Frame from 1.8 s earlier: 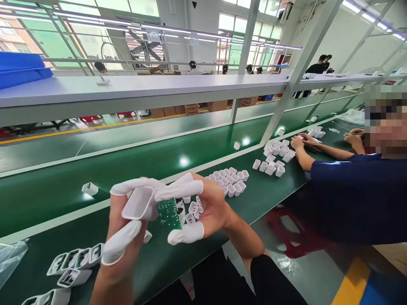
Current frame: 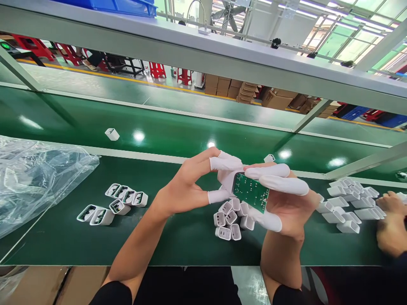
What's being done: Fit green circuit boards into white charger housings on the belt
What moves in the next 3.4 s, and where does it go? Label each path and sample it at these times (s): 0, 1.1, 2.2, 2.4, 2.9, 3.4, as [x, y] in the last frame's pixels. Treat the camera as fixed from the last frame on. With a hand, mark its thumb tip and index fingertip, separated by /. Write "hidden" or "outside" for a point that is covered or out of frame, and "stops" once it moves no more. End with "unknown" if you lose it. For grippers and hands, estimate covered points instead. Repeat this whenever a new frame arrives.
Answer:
white charger housing: [229, 180] [229, 179] [229, 178] [229, 174] [232, 182] [243, 170]
green circuit board: [251, 192] [251, 188] [244, 185] [237, 171] hidden hidden
left hand: [234, 194]/[245, 169] [235, 192]/[246, 166] [235, 192]/[247, 168] [238, 193]/[239, 163] [236, 213]/[241, 162] [242, 193]/[232, 166]
right hand: [247, 208]/[266, 183] [243, 206]/[267, 179] [238, 199]/[253, 171] [236, 191]/[254, 157] [224, 195]/[242, 169] [258, 161]/[239, 161]

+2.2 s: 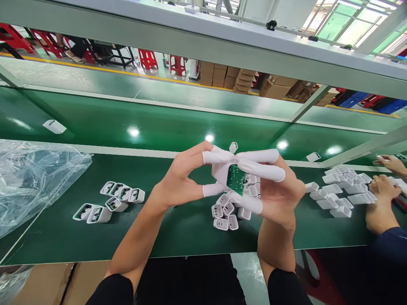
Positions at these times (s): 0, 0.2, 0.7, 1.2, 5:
white charger housing: [222, 172] [221, 167] [224, 174] [234, 163] [257, 177]
green circuit board: [237, 179] [230, 164] hidden hidden hidden
white charger housing: [233, 147] [233, 147] [233, 147] [233, 147] [171, 144]
left hand: [229, 186]/[239, 160] [231, 186]/[232, 156] [230, 206]/[233, 155] [235, 187]/[226, 159] [181, 150]/[176, 139]
right hand: [231, 192]/[244, 164] [230, 185]/[246, 149] [218, 189]/[234, 162] [251, 153]/[232, 154] [256, 181]/[277, 154]

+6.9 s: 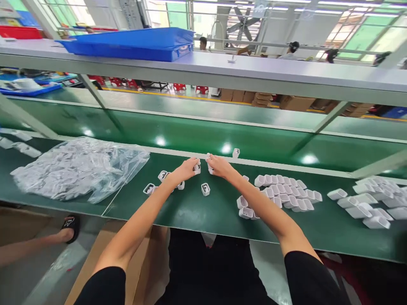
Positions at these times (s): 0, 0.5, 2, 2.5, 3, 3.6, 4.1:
white charger housing: [211, 166] [217, 163] [226, 169] stops
white charger housing: [196, 168] [210, 166] [221, 174] stops
white charger housing: [236, 153] [236, 153] hidden [282, 153] [289, 158] [280, 154] [271, 146]
left hand: [193, 172]/[197, 169] [207, 170]/[208, 167] unknown
right hand: [214, 168]/[207, 164] [220, 167]/[216, 164] [252, 148]/[254, 142] [259, 164]/[262, 156] [274, 172]/[281, 156] [264, 170]/[273, 153] [265, 160]/[273, 138]

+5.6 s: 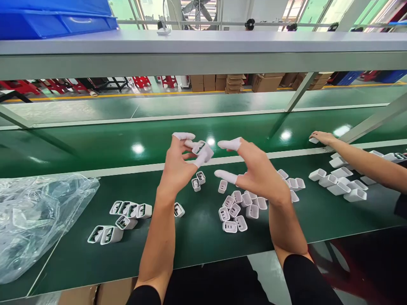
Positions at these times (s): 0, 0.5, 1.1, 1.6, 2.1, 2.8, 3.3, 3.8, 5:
white charger housing: [202, 152] [217, 156] [220, 153] [219, 150] [207, 156] [209, 162] hidden hidden [233, 167]
green circuit board: [200, 147] [216, 154] [221, 152] [218, 147] hidden hidden hidden [232, 160] [249, 171]
left hand: [208, 155]/[194, 140] [221, 164]/[211, 147] [227, 171]/[213, 138] [225, 158]/[215, 141] [213, 164]/[219, 143] [210, 165]/[220, 149] unknown
right hand: [220, 169]/[219, 146] [221, 166]/[214, 150] [218, 163]/[218, 138] [213, 157]/[222, 141] [217, 160]/[225, 161] [221, 167]/[230, 165] unknown

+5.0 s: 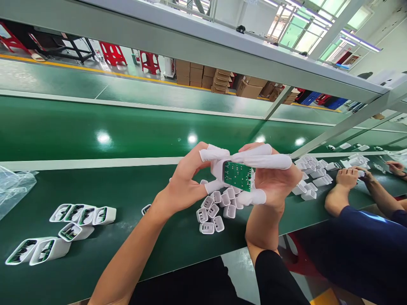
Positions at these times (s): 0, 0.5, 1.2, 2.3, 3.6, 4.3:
white charger housing: [219, 169] [219, 170] [218, 169] [206, 176] [220, 167] [217, 165]
left hand: [226, 183]/[230, 158] [230, 186]/[232, 160] [227, 181]/[231, 158] [207, 191]/[206, 154] [230, 178]/[215, 173] [213, 184]/[214, 148]
right hand: [238, 204]/[252, 163] [235, 205]/[251, 163] [224, 194]/[241, 161] [202, 192]/[210, 160] [227, 164]/[217, 160] [208, 186]/[222, 157]

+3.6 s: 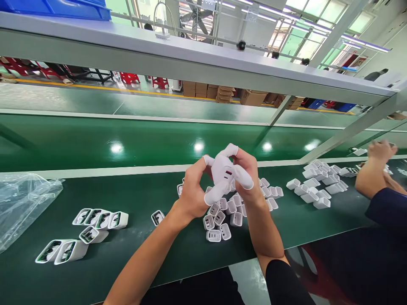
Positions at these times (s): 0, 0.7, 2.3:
white charger housing: [223, 172] [221, 170] [195, 179]
left hand: [233, 182]/[219, 177] [216, 188]/[218, 155] [184, 196]/[187, 184]
right hand: [229, 169]/[221, 166] [212, 190]/[225, 163] [195, 190]/[193, 180]

